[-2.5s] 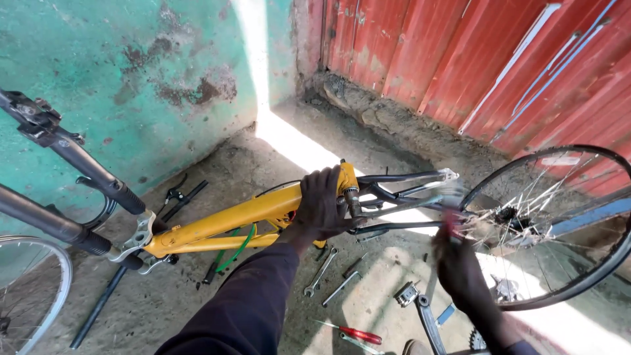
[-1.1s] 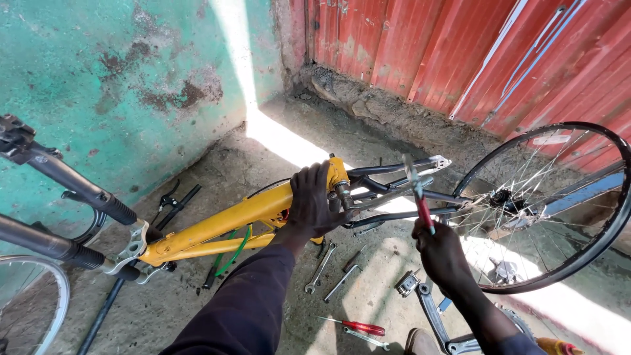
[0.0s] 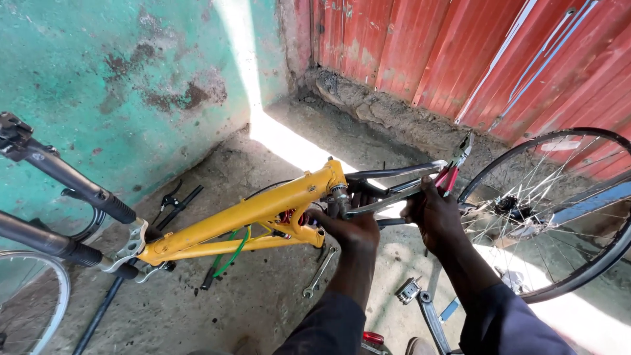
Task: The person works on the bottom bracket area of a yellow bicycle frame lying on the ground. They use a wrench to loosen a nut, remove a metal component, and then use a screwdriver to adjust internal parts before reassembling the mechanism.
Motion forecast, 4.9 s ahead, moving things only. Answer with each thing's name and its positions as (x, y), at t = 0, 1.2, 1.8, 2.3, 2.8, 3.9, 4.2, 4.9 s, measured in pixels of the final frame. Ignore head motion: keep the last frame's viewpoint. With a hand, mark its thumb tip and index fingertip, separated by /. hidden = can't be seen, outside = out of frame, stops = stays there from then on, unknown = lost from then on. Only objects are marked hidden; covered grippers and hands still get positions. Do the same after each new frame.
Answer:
red-handled pliers: (454, 170) (444, 174) (445, 205) (451, 184) (486, 174) (450, 168) (419, 151) (297, 204)
long metal socket wrench: (381, 204) (382, 204) (386, 202) (388, 206) (390, 207) (378, 222) (322, 222) (306, 233)
left hand: (308, 207)/(333, 199) (308, 202)/(330, 198) (317, 200)/(334, 196) (323, 200)/(338, 196) (328, 201)/(339, 198) (338, 218)/(342, 221) (319, 189)/(309, 204) (285, 181)/(303, 198)
right hand: (425, 178)/(421, 194) (421, 183)/(414, 201) (457, 232)/(443, 229) (434, 222)/(426, 221) (446, 198)/(443, 217) (421, 177)/(414, 194) (408, 175)/(409, 193) (338, 205)/(335, 211)

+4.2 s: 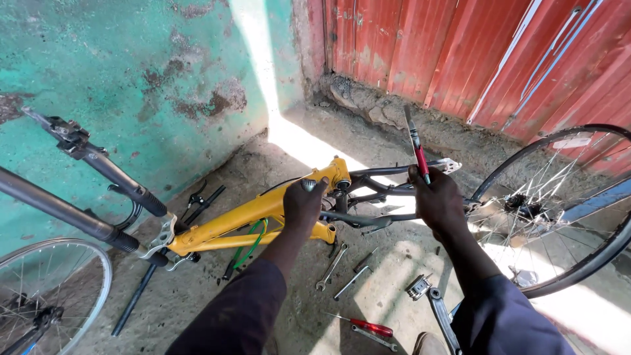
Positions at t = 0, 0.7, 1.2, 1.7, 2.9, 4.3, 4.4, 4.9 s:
red-handled pliers: (417, 148) (308, 199) (303, 200) (303, 203) (304, 201) (310, 208) (318, 204) (352, 182)
long metal socket wrench: (330, 215) (316, 226) (311, 224) (310, 225) (310, 226) (315, 233) (324, 233) (327, 216)
left hand: (327, 184)/(318, 199) (297, 178)/(314, 193) (291, 176)/(306, 191) (292, 180)/(306, 195) (296, 179)/(308, 198) (303, 183)/(315, 203) (311, 181)/(322, 202) (319, 173)/(336, 199)
right hand: (406, 170)/(409, 187) (343, 198)/(341, 205) (344, 186)/(332, 190) (353, 188)/(348, 197) (360, 192)/(349, 188) (352, 186)/(343, 187) (330, 201)/(332, 202) (344, 206)/(360, 200)

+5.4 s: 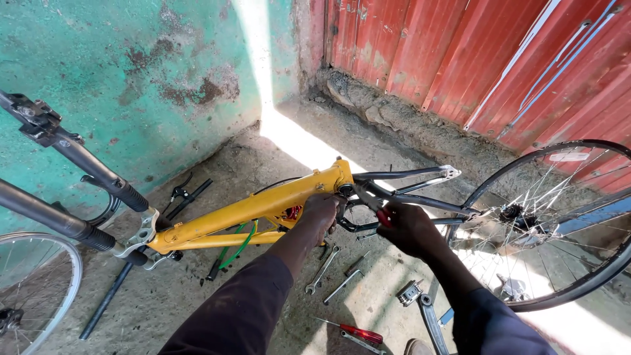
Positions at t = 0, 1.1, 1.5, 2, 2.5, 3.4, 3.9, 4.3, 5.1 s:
red-handled pliers: (375, 206) (388, 220) (378, 255) (370, 257) (382, 265) stops
long metal socket wrench: (330, 225) hidden hidden (327, 234) (345, 225) (371, 212) (376, 211) stops
left hand: (333, 200)/(337, 200) (350, 193)/(345, 203) (350, 193)/(348, 200) (332, 204)/(336, 209) (329, 177)/(342, 189) (354, 194)/(352, 204) (355, 193)/(349, 204) (359, 203)/(334, 162) (345, 211)/(340, 159)
right hand: (378, 231)/(385, 225) (396, 237)/(402, 234) (393, 263)/(395, 259) (388, 269)/(386, 256) (348, 246)/(354, 238) (381, 217)/(385, 211) (367, 216)/(380, 211) (366, 216)/(380, 209) (374, 217)/(385, 212)

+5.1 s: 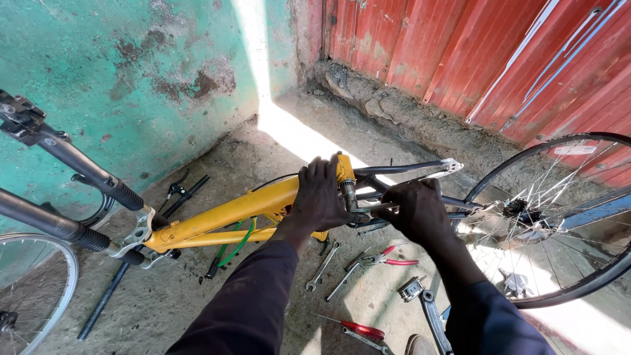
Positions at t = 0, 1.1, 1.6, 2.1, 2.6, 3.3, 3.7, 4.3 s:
left hand: (342, 205)/(337, 152) (352, 212)/(335, 154) (349, 203)/(336, 154) (370, 215)/(337, 157) (373, 217)/(336, 156) (367, 215)/(336, 154) (363, 218)/(334, 157) (341, 200)/(347, 211)
right hand: (373, 211)/(384, 206) (383, 210)/(393, 202) (392, 222)/(392, 185) (390, 215)/(396, 198) (389, 216)/(394, 197) (387, 214)/(397, 183) (375, 218)/(378, 212) (375, 206)/(375, 203)

